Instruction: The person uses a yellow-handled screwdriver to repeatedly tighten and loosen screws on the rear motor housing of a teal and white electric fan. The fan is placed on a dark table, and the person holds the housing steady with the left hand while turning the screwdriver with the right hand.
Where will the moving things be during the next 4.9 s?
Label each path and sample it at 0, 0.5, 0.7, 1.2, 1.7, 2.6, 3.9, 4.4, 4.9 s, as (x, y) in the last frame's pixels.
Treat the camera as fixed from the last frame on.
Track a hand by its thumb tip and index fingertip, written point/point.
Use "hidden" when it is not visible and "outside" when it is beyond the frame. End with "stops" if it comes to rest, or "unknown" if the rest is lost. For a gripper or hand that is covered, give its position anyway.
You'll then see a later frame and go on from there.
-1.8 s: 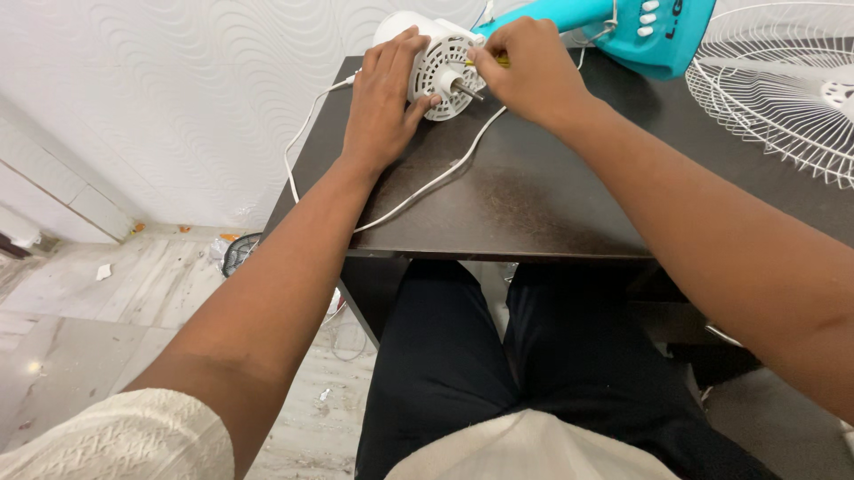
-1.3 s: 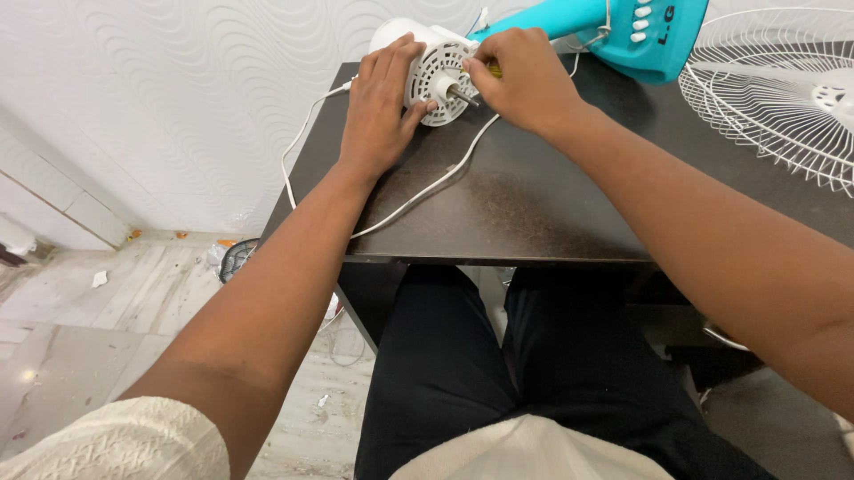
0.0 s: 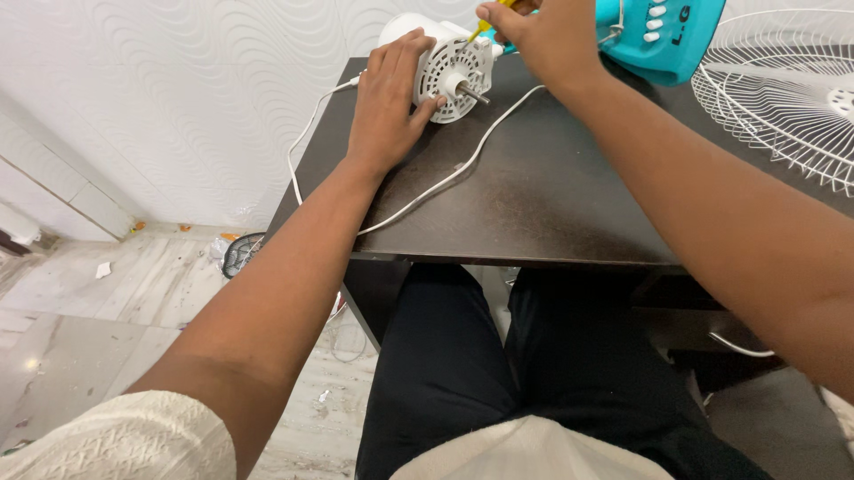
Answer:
yellow-handled screwdriver: (488, 20) (482, 22) (480, 23) (475, 25) (507, 82) (490, 97) (484, 71) (486, 83) (483, 80)

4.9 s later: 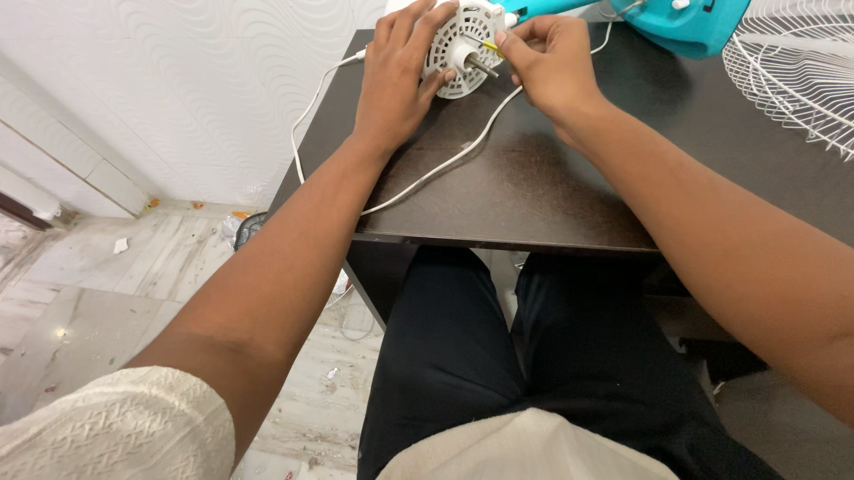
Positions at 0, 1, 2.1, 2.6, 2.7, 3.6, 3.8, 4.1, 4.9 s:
yellow-handled screwdriver: (495, 49) (515, 40) (505, 37) (504, 35) (505, 34) (509, 15) (511, 2) (511, 16) (514, 21)
right hand: (500, 37)/(500, 51) (484, 34)/(499, 33) (486, 42)/(494, 29) (486, 45)/(494, 26) (485, 46)/(492, 25) (500, 3)/outside (502, 7)/outside outside (514, 32)/(505, 23)

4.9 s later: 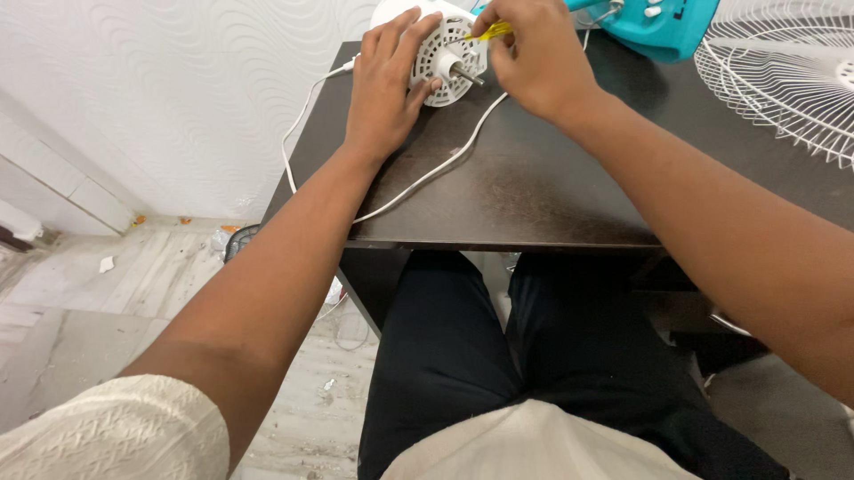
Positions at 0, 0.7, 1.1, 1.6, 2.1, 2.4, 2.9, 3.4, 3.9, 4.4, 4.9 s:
yellow-handled screwdriver: (495, 31) (493, 39) (492, 46) (498, 51) (485, 47) (496, 45) (490, 47) stops
left hand: (441, 85)/(436, 17) (439, 86)/(435, 17) (437, 81)/(432, 15) (441, 83)/(436, 14) (445, 83)/(438, 14) (442, 85)/(436, 16) (440, 87)/(433, 19) (438, 87)/(431, 18) (438, 86)/(432, 19) (439, 84)/(432, 18) (457, 62)/(445, 63)
right hand: (496, 41)/(487, 32) (483, 38)/(490, 34) (490, 56)/(484, 40) (478, 41)/(482, 41) (485, 33)/(490, 41) (476, 49)/(478, 37) (471, 56)/(476, 46) (477, 59)/(474, 45) stops

